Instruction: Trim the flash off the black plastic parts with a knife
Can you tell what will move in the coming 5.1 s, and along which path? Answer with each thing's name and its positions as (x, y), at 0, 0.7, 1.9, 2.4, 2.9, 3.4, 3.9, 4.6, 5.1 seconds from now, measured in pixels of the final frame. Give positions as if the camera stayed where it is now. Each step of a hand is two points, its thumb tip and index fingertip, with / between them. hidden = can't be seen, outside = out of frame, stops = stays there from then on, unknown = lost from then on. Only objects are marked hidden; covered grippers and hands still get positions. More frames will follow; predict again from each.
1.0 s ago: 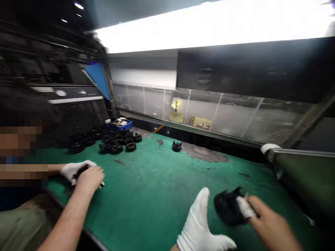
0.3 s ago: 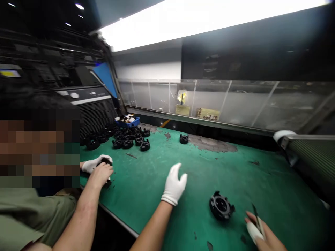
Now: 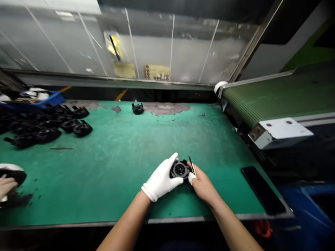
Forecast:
round black plastic part: (180, 171) (177, 186) (176, 187) (166, 175) (167, 177) (168, 182) (168, 181) (171, 187) (173, 186)
slim metal trimming knife: (193, 169) (201, 196) (212, 173) (186, 178) (204, 156) (186, 179) (193, 163) (188, 188) (187, 188)
left hand: (180, 181)/(176, 155) (185, 201)/(174, 168) (178, 200)/(177, 168) (175, 187)/(162, 159) (171, 185)/(164, 157) (177, 194)/(163, 165) (175, 191)/(165, 165) (179, 203)/(170, 167) (184, 199)/(172, 169)
right hand: (188, 176)/(184, 162) (208, 203)/(196, 189) (218, 178)/(208, 168) (198, 182)/(184, 175) (210, 161)/(201, 155) (192, 181)/(182, 175) (202, 166)/(195, 161) (195, 193)/(186, 185) (197, 194)/(186, 185)

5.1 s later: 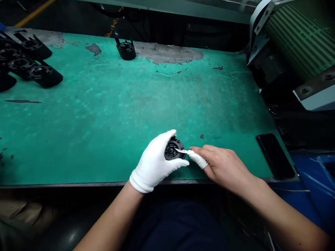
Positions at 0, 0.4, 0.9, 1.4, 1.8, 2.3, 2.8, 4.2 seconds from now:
left hand: (188, 164)/(175, 132) (189, 163)/(175, 133) (189, 163)/(176, 133) (190, 163)/(175, 133) (190, 163)/(176, 133) (177, 174)/(174, 127) (188, 164)/(169, 133) (189, 165)/(170, 134)
right hand: (203, 159)/(190, 149) (202, 161)/(191, 150) (201, 160)/(191, 150) (200, 158)/(190, 152) (200, 161)/(191, 150) (200, 159)/(191, 154) (193, 159)/(184, 153) (197, 165)/(188, 164)

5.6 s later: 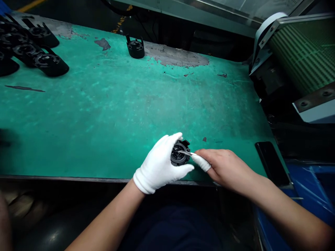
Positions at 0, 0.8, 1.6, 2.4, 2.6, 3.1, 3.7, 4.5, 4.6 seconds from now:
slim metal trimming knife: (195, 155) (198, 151) (197, 162) (192, 140) (200, 153) (196, 165) (194, 161) (201, 163) (201, 169)
left hand: (189, 164)/(183, 135) (191, 167)/(183, 135) (190, 164)/(183, 136) (187, 183)/(168, 154) (184, 175)/(165, 141) (186, 169)/(175, 138) (188, 168)/(171, 143) (191, 174)/(180, 141) (193, 175)/(181, 142)
right hand: (203, 163)/(196, 161) (207, 155)/(197, 152) (210, 168)/(198, 166) (194, 149)/(185, 139) (207, 160)/(193, 149) (207, 175)/(191, 164) (196, 169)/(185, 160) (211, 174)/(197, 161) (213, 180)/(196, 166)

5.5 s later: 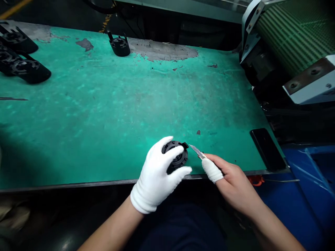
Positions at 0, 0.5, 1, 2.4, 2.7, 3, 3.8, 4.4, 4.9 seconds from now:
round black plastic part: (175, 156) (176, 155) (177, 156) (174, 152) (175, 153) (179, 158) (180, 159) (182, 158) (167, 150)
slim metal trimming knife: (203, 157) (191, 156) (193, 153) (196, 160) (196, 154) (202, 163) (197, 168) (196, 171) (191, 156)
left hand: (187, 169)/(183, 152) (187, 166)/(172, 139) (187, 164)/(174, 141) (181, 170)/(182, 137) (181, 169)/(181, 138) (191, 171)/(178, 140) (193, 172)/(178, 142) (193, 174)/(182, 139) (176, 162)/(164, 132)
right hand: (206, 167)/(198, 157) (199, 162)/(190, 152) (202, 157)/(191, 148) (205, 162)/(193, 157) (209, 158)/(196, 150) (213, 173)/(199, 162) (210, 179)/(193, 166) (211, 180)/(192, 170) (200, 161)/(188, 153)

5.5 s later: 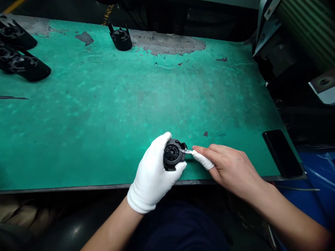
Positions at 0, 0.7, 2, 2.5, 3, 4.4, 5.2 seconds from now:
round black plastic part: (174, 153) (176, 156) (176, 158) (178, 158) (179, 158) (172, 159) (157, 152)
slim metal trimming knife: (195, 153) (194, 153) (196, 168) (197, 167) (195, 166) (228, 213) (185, 160)
left hand: (182, 162)/(169, 135) (185, 160)/(171, 138) (185, 168)/(178, 138) (184, 172)/(185, 140) (184, 173)/(187, 140) (183, 166)/(165, 145) (171, 162)/(153, 132)
right hand: (207, 159)/(194, 149) (201, 158)/(192, 149) (212, 178)/(191, 164) (214, 177)/(192, 163) (217, 171)/(191, 166) (237, 196)/(215, 213) (192, 166)/(180, 156)

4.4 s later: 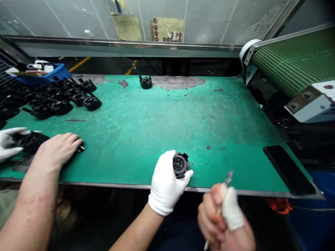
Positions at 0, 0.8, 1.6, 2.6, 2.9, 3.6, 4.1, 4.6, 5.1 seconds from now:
round black plastic part: (180, 165) (169, 158) (169, 159) (180, 193) (180, 189) (180, 190) (180, 189) (181, 206) (173, 193)
slim metal trimming knife: (221, 201) (191, 168) (192, 162) (206, 201) (206, 203) (194, 192) (203, 200) (192, 202) (189, 198)
left hand: (190, 172)/(175, 153) (179, 167)/(167, 143) (177, 166)/(167, 144) (181, 195)/(175, 167) (180, 192)/(181, 180) (184, 197)/(177, 181) (180, 191)/(178, 180) (191, 235)/(176, 179) (177, 195)/(175, 181)
right hand: (226, 186)/(213, 203) (197, 172)/(187, 165) (200, 165)/(191, 158) (188, 201)/(184, 184) (206, 199)/(197, 208) (194, 191)/(190, 204) (193, 198)/(187, 194) (179, 204)/(173, 208) (193, 198)/(183, 205)

